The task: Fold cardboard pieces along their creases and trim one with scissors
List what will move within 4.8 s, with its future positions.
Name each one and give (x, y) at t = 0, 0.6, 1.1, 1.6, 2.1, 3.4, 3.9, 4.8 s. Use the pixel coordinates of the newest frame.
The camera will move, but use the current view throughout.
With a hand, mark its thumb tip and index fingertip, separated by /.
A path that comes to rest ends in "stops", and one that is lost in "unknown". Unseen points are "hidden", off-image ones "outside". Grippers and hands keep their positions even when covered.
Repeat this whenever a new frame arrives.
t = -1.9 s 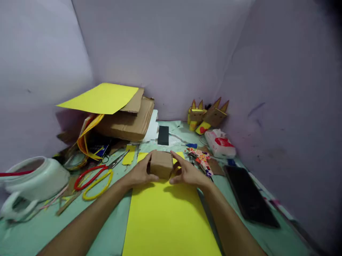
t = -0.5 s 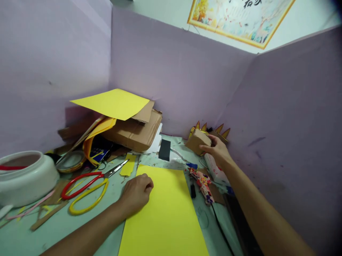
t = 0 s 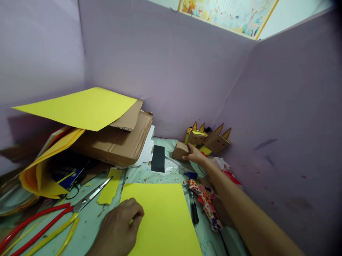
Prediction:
small brown cardboard box: (187, 151) (182, 152) (180, 153) (164, 205) (159, 220) (164, 233) (165, 232) (165, 229)
left hand: (136, 215)/(138, 223) (138, 214)/(139, 223) (136, 214)/(139, 223) (141, 224)/(138, 184) (153, 247)/(149, 198) (153, 251)/(154, 208) (155, 250)/(154, 207) (156, 249)/(154, 206)

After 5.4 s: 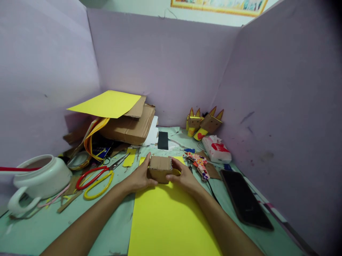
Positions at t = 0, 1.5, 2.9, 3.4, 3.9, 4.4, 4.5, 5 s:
small brown cardboard box: (160, 169) (161, 165) (156, 162) (159, 164) (160, 165) stops
left hand: (156, 182)/(155, 152) (157, 164)/(157, 160) (159, 170)/(157, 161) (160, 173)/(153, 155) (161, 174)/(156, 157) (161, 174)/(157, 157) (161, 175)/(157, 157) (158, 175)/(156, 156)
right hand: (166, 178)/(167, 158) (168, 168)/(164, 162) (164, 178)/(166, 155) (164, 177)/(166, 156) (165, 177)/(166, 159) stops

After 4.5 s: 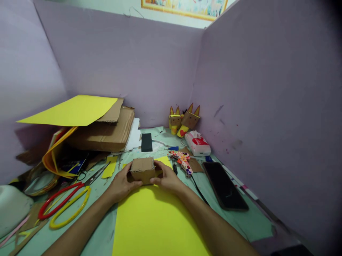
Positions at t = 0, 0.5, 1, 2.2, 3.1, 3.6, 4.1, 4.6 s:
left hand: (143, 180)/(139, 162) (141, 182)/(137, 161) (142, 177)/(139, 176) (149, 182)/(135, 159) (143, 180)/(144, 161) (126, 165)/(125, 160) (119, 159)/(119, 159) (122, 162)/(121, 161)
right hand: (150, 182)/(149, 163) (151, 180)/(149, 162) (148, 177)/(150, 159) (145, 180)/(157, 154) (150, 177)/(148, 159) (166, 156)/(171, 147) (180, 149)/(183, 146) (176, 152)/(178, 141)

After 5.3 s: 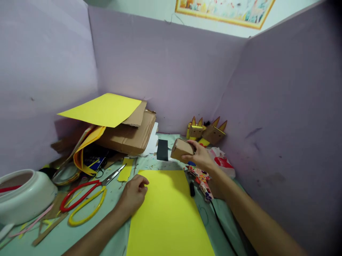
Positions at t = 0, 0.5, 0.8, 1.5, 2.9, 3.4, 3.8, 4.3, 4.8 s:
small brown cardboard box: (182, 150) (180, 143) stops
yellow paper sheet: (166, 213) (166, 213) (166, 213) (166, 213) hidden (157, 240) (156, 239) (155, 237) (160, 225)
left hand: (146, 186)/(148, 185) (146, 191)/(149, 193) (146, 192)/(148, 195) (146, 198)/(149, 201) unknown
right hand: (181, 158)/(184, 142) (181, 138)/(183, 136) stops

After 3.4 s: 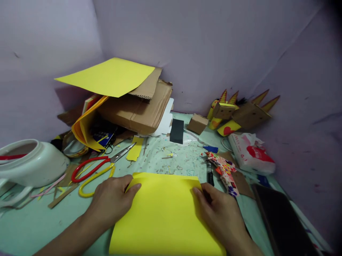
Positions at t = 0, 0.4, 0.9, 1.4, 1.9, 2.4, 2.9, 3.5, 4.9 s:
yellow paper sheet: (165, 215) (163, 213) (163, 212) (168, 204) (161, 214) (158, 203) (159, 201) (160, 201) (163, 194)
left hand: (136, 183)/(126, 195) (137, 177)/(141, 167) (143, 176)/(137, 183) (153, 179)/(150, 166) (176, 195)/(192, 167) outside/(210, 255) outside outside/(177, 235) (129, 188)/(140, 189)
right hand: (195, 188)/(201, 201) (200, 187)/(192, 175) (189, 175)/(189, 181) (189, 184)/(189, 193) (175, 190)/(174, 193) (168, 187)/(170, 188) (168, 189)/(168, 189) outside/(173, 226) (211, 204)/(195, 197)

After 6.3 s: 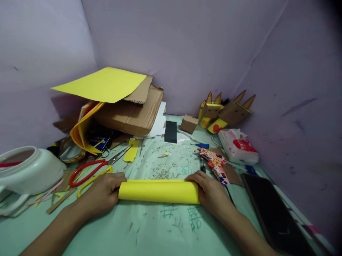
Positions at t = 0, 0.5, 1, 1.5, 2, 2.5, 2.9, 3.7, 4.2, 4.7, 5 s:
yellow paper sheet: (159, 191) (162, 192) (163, 189) (165, 192) (159, 182) (151, 169) (172, 185) (175, 182) (182, 173) (180, 169) (180, 170)
left hand: (121, 190)/(120, 199) (118, 179)/(123, 183) (165, 209)/(171, 169) (163, 206)/(167, 195) (167, 199)/(163, 189) (164, 173)/(163, 160) (184, 226)/(188, 176) (188, 214)/(180, 198) (190, 208)/(179, 168) (182, 194)/(176, 170) (181, 190)/(179, 174)
right hand: (197, 186)/(185, 182) (207, 187)/(197, 185) (210, 187)/(193, 186) (198, 185)/(194, 184) (177, 157)/(173, 149) (173, 172)/(165, 134) (157, 199)/(156, 172) (179, 167)/(172, 145) (185, 158)/(180, 145) (173, 159)/(175, 147) (175, 155)/(177, 147)

